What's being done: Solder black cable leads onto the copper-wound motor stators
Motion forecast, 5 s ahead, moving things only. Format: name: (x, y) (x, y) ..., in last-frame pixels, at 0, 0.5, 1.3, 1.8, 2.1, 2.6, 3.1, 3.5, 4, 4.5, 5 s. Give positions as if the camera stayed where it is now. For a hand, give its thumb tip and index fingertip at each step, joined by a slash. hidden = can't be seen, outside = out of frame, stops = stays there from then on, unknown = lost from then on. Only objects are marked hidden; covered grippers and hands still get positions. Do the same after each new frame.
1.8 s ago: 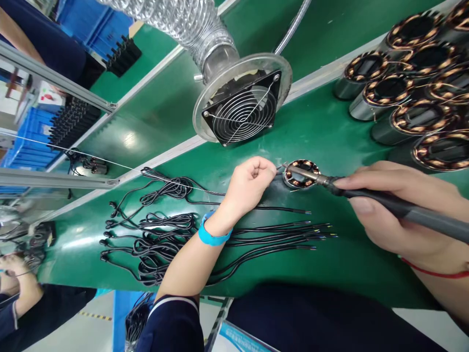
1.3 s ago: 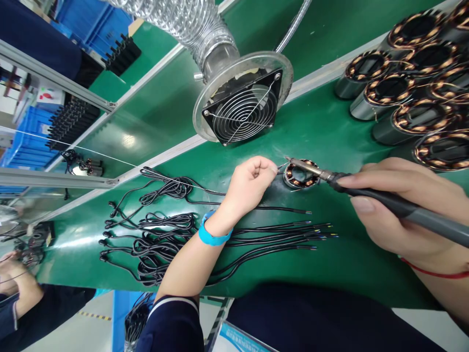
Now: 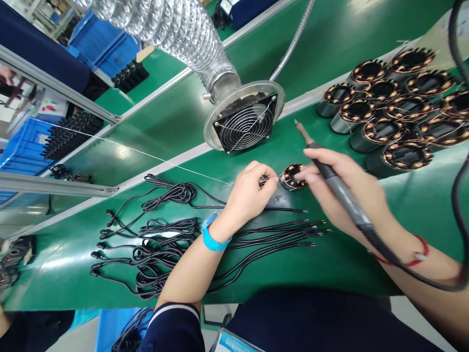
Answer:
soldering iron: (336, 184) (377, 228) (370, 228) (369, 224) (360, 208) (361, 208) (326, 193) (325, 190) (317, 183) (376, 224) (372, 235)
black power cable: (180, 193) (187, 191) (190, 190) (190, 191) (189, 191) (189, 191) (185, 193) (183, 194) (185, 194) (190, 192) (196, 192)
thin solder wire: (132, 149) (142, 163) (149, 169) (148, 170) (146, 170) (145, 170) (141, 167) (148, 142) (142, 157) (155, 159) (168, 163)
left hand: (274, 179)/(275, 184) (282, 184)/(280, 190) (282, 183)/(278, 187) (282, 182)/(277, 188) (281, 181)/(277, 187) (282, 183)/(279, 188) (284, 180)/(281, 187) (286, 186)/(290, 190) (274, 185)/(276, 186) (277, 187)/(283, 192) (278, 185)/(283, 191)
right hand: (303, 176)/(296, 154) (338, 212)/(332, 214) (332, 214)/(326, 214) (331, 212)/(326, 212) (324, 199)/(314, 179) (322, 196)/(319, 181) (300, 185)/(292, 160) (295, 183)/(289, 159) (295, 180)/(286, 159) (334, 213)/(336, 196) (334, 223)/(338, 218)

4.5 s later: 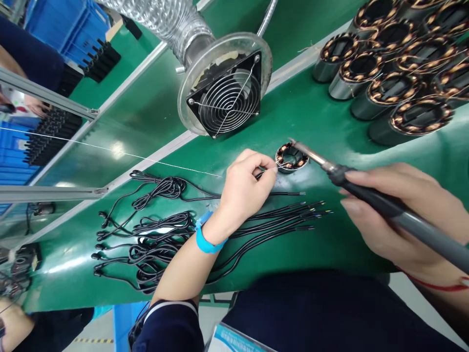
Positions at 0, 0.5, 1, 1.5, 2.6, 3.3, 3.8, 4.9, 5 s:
soldering iron: (385, 203) (378, 216) (379, 217) (370, 199) (323, 164) (314, 170) (312, 173) (374, 195) (411, 175)
copper-wound motor stator: (292, 157) (292, 157) (292, 157) (292, 157) (291, 157) (290, 169) (289, 169) (227, 143) (227, 143)
copper-wound motor stator: (412, 120) (412, 120) (412, 120) (412, 120) (412, 120) (412, 120) (412, 120) (412, 120) (421, 115)
black power cable: (171, 187) (179, 185) (179, 186) (178, 187) (175, 184) (176, 183) (173, 184) (151, 190) (161, 190)
thin solder wire: (121, 153) (136, 156) (139, 158) (134, 157) (120, 154) (114, 168) (110, 169) (80, 158) (87, 158)
left hand: (269, 170)/(275, 175) (269, 168)/(275, 174) (268, 169)/(275, 174) (269, 168)/(275, 174) (278, 170)/(274, 159) (280, 167)/(267, 172) (282, 166)/(275, 181) (200, 170)/(204, 181) (206, 178)/(210, 190)
right hand: (333, 194)/(335, 174) (333, 205)/(337, 200) (335, 205)/(337, 198) (326, 189)/(322, 169) (297, 163)/(284, 135) (292, 176)/(277, 148) (287, 166)/(276, 152) (359, 174)/(318, 164) (394, 163)/(358, 152)

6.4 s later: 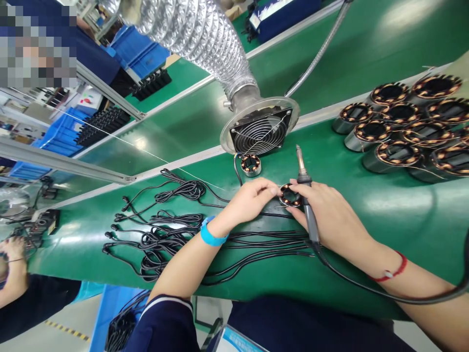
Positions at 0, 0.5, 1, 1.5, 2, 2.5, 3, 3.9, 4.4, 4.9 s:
soldering iron: (309, 207) (307, 207) (314, 203) (342, 202) (341, 208) (325, 204) (324, 204) (351, 227) (347, 225) (344, 220)
copper-wound motor stator: (291, 196) (291, 198) (296, 195) (306, 189) (298, 188) stops
thin solder wire: (143, 152) (146, 156) (146, 159) (156, 135) (149, 152) (146, 157) (148, 161) (167, 163) (172, 166) (170, 167)
left hand: (276, 188)/(279, 194) (287, 185)/(278, 193) (293, 213)/(284, 215) (278, 217)/(281, 219) (275, 212)/(269, 212) (283, 194)/(274, 205) (287, 204)/(283, 206) (273, 189)/(276, 192) (274, 186)/(276, 190) (274, 184)/(276, 189)
right hand: (289, 203)/(287, 189) (290, 203)/(287, 189) (294, 202)/(291, 187) (315, 196)/(308, 175) (304, 202)/(304, 180) (293, 203)/(298, 179) (294, 201)/(295, 179) (324, 217)/(326, 214) (324, 217)/(324, 214) (316, 212)/(318, 201)

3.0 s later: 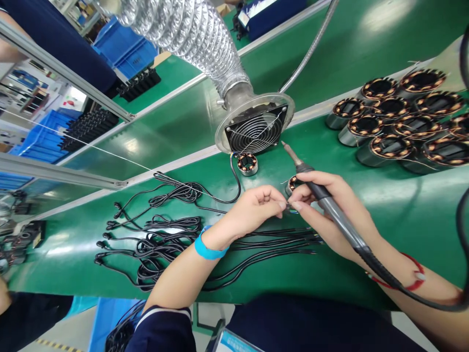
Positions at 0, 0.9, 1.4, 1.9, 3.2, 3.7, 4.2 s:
soldering iron: (326, 201) (354, 224) (351, 222) (347, 216) (321, 200) (369, 223) (375, 251)
thin solder wire: (139, 164) (160, 165) (166, 168) (164, 169) (151, 158) (151, 165) (162, 168)
left hand: (288, 203)/(283, 205) (272, 188)/(275, 191) (272, 184)/(275, 189) (273, 182)/(275, 187) (280, 189)/(281, 196) (281, 196)/(283, 201) (281, 195)/(282, 201)
right hand: (295, 199)/(296, 177) (326, 214)/(328, 211) (326, 214)/(326, 211) (318, 209)/(320, 198) (292, 190)/(287, 170) (330, 210)/(329, 199) (334, 233)/(333, 233)

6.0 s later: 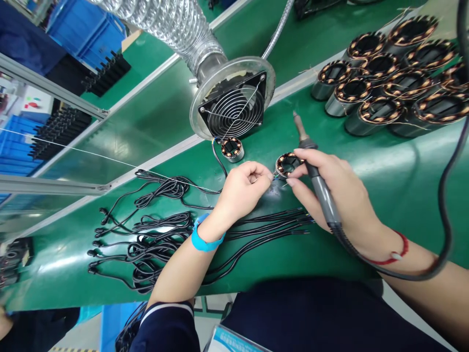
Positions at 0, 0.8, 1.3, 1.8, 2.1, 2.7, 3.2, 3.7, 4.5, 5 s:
soldering iron: (317, 182) (312, 182) (310, 176) (369, 206) (380, 226) (372, 227) (377, 230) (341, 215) (308, 176) (310, 180)
thin solder wire: (121, 162) (118, 156) (121, 173) (130, 173) (138, 173) (143, 173) (140, 173) (139, 172) (115, 175) (120, 169)
left hand: (270, 176)/(270, 180) (268, 179)/(275, 186) (263, 179)/(268, 181) (269, 184)/(273, 186) (267, 184)/(272, 186) (267, 182)/(273, 185) (266, 182)/(273, 184) (266, 180)/(272, 183) (260, 173)/(257, 178) (282, 173)/(271, 181)
right hand: (289, 179)/(285, 154) (286, 177)/(277, 155) (290, 170)/(276, 151) (325, 195)/(323, 180) (342, 214)/(338, 208) (339, 218)/(335, 213) (343, 220)/(335, 216) (304, 202)/(301, 199) (286, 173)/(274, 154) (285, 176)/(275, 158)

